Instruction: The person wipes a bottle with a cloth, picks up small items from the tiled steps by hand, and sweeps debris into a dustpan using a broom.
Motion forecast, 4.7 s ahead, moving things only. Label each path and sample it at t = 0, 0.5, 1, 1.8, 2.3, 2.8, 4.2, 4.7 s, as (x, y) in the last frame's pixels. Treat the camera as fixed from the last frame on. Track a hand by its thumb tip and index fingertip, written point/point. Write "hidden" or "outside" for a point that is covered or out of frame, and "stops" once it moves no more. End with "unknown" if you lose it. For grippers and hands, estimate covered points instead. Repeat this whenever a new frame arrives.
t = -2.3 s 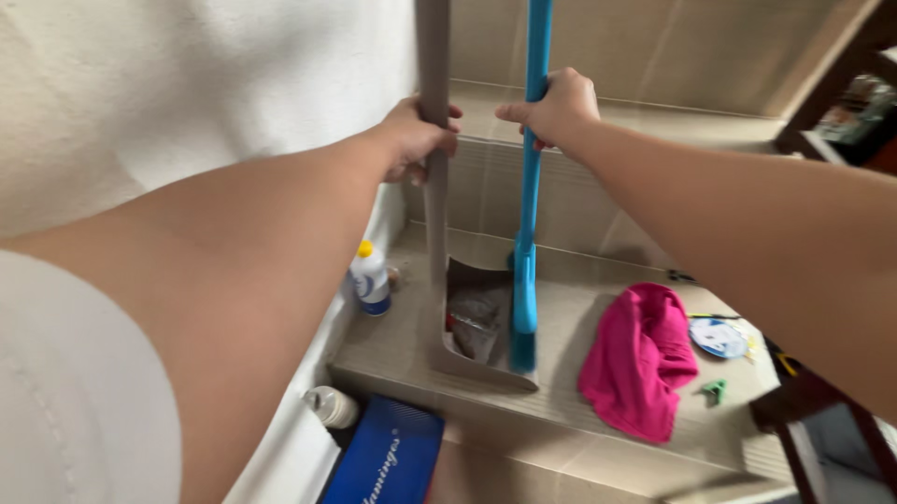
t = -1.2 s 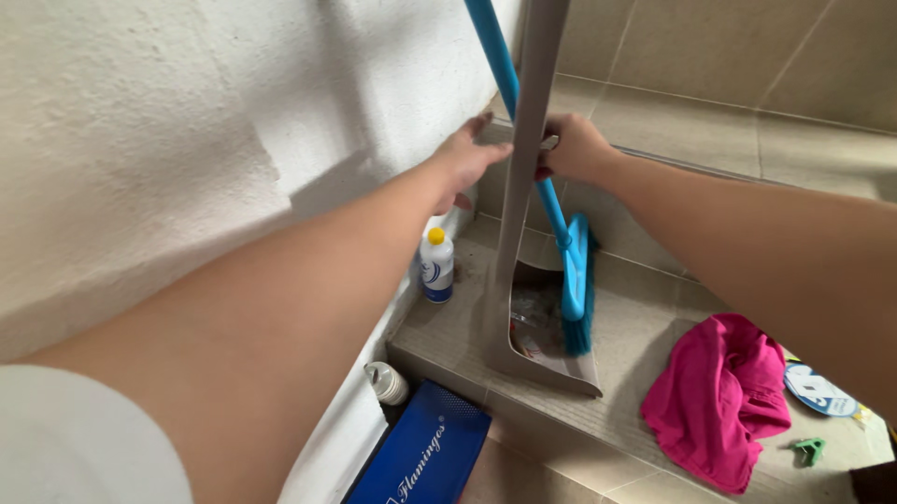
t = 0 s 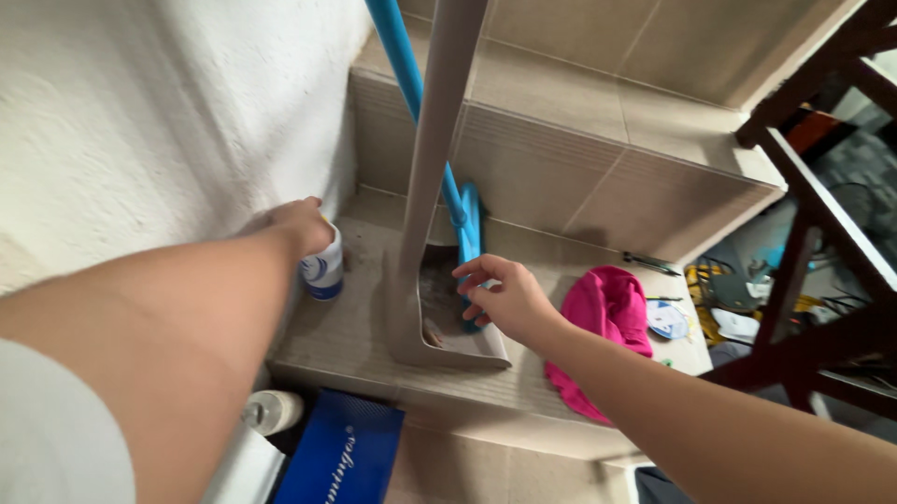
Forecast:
white and blue bottle with yellow cap: (322, 263) (331, 272) (413, 394) (598, 370) (583, 369) (652, 402) (655, 348) (644, 317)
pink cloth: (605, 322) (605, 322) (605, 322) (605, 322) (624, 331) (658, 332) (635, 427) (568, 412)
left hand: (317, 230)/(315, 200) (321, 232)/(315, 233) (419, 342)/(402, 328) (628, 350)/(574, 322) (607, 337)/(555, 311) (664, 310)/(641, 310) (679, 258)/(614, 260) (636, 228)/(592, 245)
right hand: (476, 292)/(458, 277) (496, 325)/(479, 307) (444, 418)/(442, 317) (612, 387)/(598, 353) (655, 308)/(653, 290) (715, 284)/(678, 224) (640, 361)/(609, 341) (637, 390)/(606, 358)

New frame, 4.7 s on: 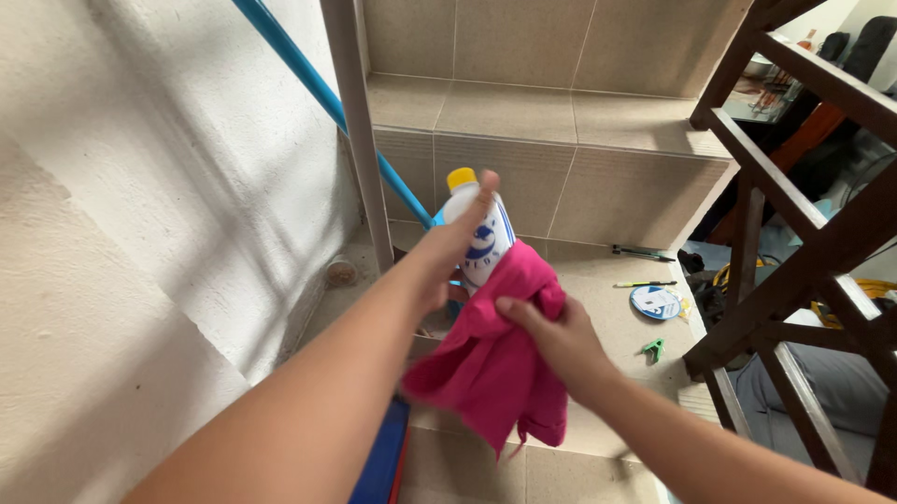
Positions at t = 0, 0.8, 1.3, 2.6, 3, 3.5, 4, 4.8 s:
white and blue bottle with yellow cap: (481, 241) (470, 224) (458, 223) (441, 276) (349, 291) (293, 431) (308, 476) (310, 492)
pink cloth: (493, 353) (496, 296) (493, 347) (481, 291) (440, 392) (399, 420) (364, 437) (382, 430)
left hand: (473, 184)/(488, 215) (442, 174)/(476, 206) (399, 140)/(441, 175) (401, 213)/(459, 214) (337, 253)/(333, 261) (318, 424)/(276, 418) (332, 488)/(290, 463) (390, 386)/(375, 380)
right hand: (505, 305)/(504, 297) (511, 226)/(487, 232) (517, 294)/(505, 292) (459, 205)/(462, 216) (440, 335)/(436, 340) (385, 368)/(380, 348) (367, 407)/(370, 366) (408, 278)/(403, 268)

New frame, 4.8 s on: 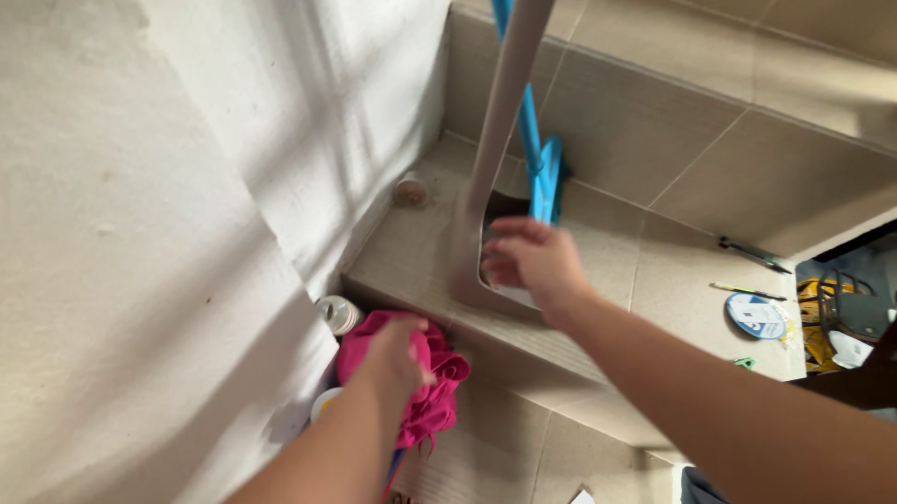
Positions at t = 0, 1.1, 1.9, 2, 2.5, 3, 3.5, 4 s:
small clear plastic cup with brown bits: (409, 190) (392, 179) (394, 257) (403, 273) (424, 371) (404, 435) (367, 460) (367, 456)
left hand: (436, 341)/(420, 327) (425, 204)/(418, 200) (418, 284)/(403, 276) (427, 296)/(401, 290) (441, 392)/(437, 386) (413, 449)/(397, 443) (369, 471)/(360, 469) (364, 477)/(362, 476)
right hand: (501, 243)/(496, 228) (528, 283)/(517, 263) (488, 265)/(475, 251) (479, 277)/(466, 265) (478, 345)/(461, 332) (464, 390)/(438, 377) (474, 405)/(448, 392) (476, 400)/(454, 388)

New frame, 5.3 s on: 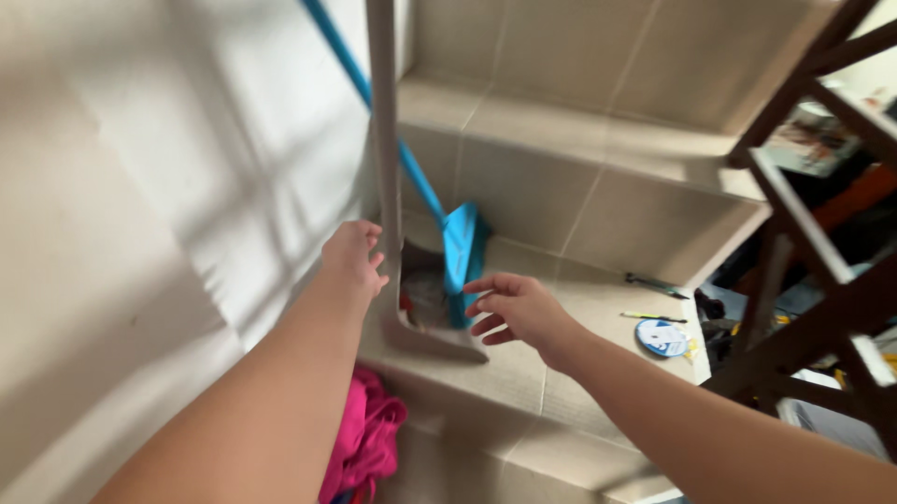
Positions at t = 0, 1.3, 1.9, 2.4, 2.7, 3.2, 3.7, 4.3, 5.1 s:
gray long-handled dustpan: (391, 287) (398, 284) (385, 286) (357, 278) (331, 279) (336, 284) (335, 286) (343, 280) (337, 301)
blue broom: (447, 227) (466, 244) (499, 233) (476, 174) (459, 181) (446, 210) (435, 208) (448, 175) (397, 208)
left hand: (370, 229)/(368, 229) (445, 103)/(447, 81) (390, 105)/(382, 87) (359, 82)/(339, 71) (325, 81)/(299, 67) (334, 84)/(311, 74) (327, 109)/(310, 83) (345, 145)/(325, 143) (315, 142)/(300, 138)
right hand: (481, 302)/(466, 292) (451, 125)/(450, 103) (617, 207)/(593, 210) (563, 229)/(545, 205) (541, 212)/(524, 203) (527, 226)/(509, 222) (523, 230)/(507, 218) (509, 206)/(496, 190) (473, 189)/(472, 202)

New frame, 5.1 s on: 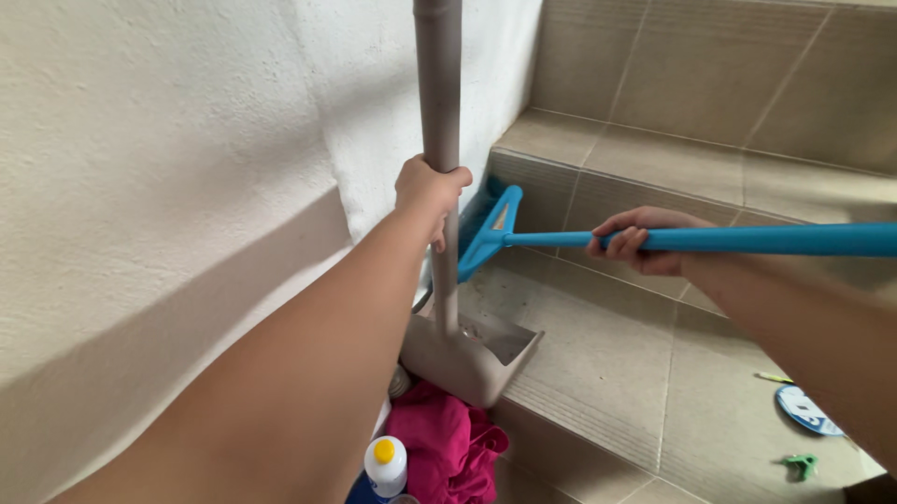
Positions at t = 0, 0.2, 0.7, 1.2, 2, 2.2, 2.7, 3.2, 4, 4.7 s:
gray long-handled dustpan: (447, 325) (433, 322) (438, 321) (438, 320) (437, 314) (429, 317) (435, 322) stops
blue broom: (506, 239) (532, 237) (565, 249) (573, 242) (579, 257) (543, 293) (567, 249) (566, 238) (553, 279) (552, 247)
right hand: (604, 228)/(602, 241) (640, 230)/(629, 244) (628, 252)/(614, 249) (647, 253)/(622, 242) (655, 265)/(629, 253) (656, 300)/(613, 286) (633, 255)/(612, 246) (623, 242)/(606, 233) (631, 295)/(604, 275) (616, 249)/(597, 239)

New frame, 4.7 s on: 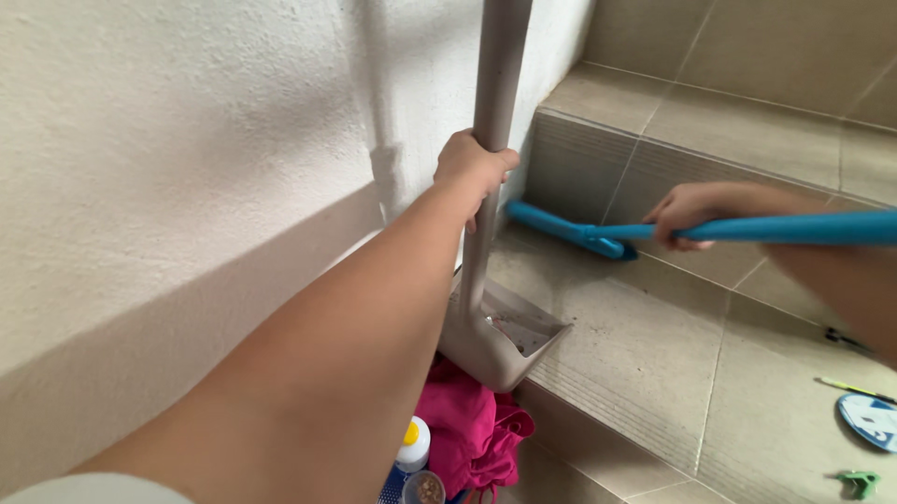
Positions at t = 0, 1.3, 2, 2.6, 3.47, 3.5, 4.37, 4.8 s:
gray long-handled dustpan: (469, 305) (460, 309) (462, 312) (462, 310) (484, 327) stops
blue broom: (593, 232) (576, 270) (564, 298) (568, 291) (631, 350) (621, 347) (635, 318) (628, 337)
left hand: (512, 160)/(496, 157) (501, 166)/(487, 165) (503, 169)/(490, 160) (507, 170)/(495, 162) (556, 180)/(546, 180) (556, 179)/(547, 180) (542, 180)/(534, 181) (547, 180)/(539, 181)
right hand: (667, 241)/(644, 227) (708, 289)/(664, 267) (711, 318)/(660, 287) (692, 330)/(649, 296) (798, 416)/(753, 375) (796, 418)/(748, 375) (862, 402)/(795, 351) (800, 408)/(752, 360)

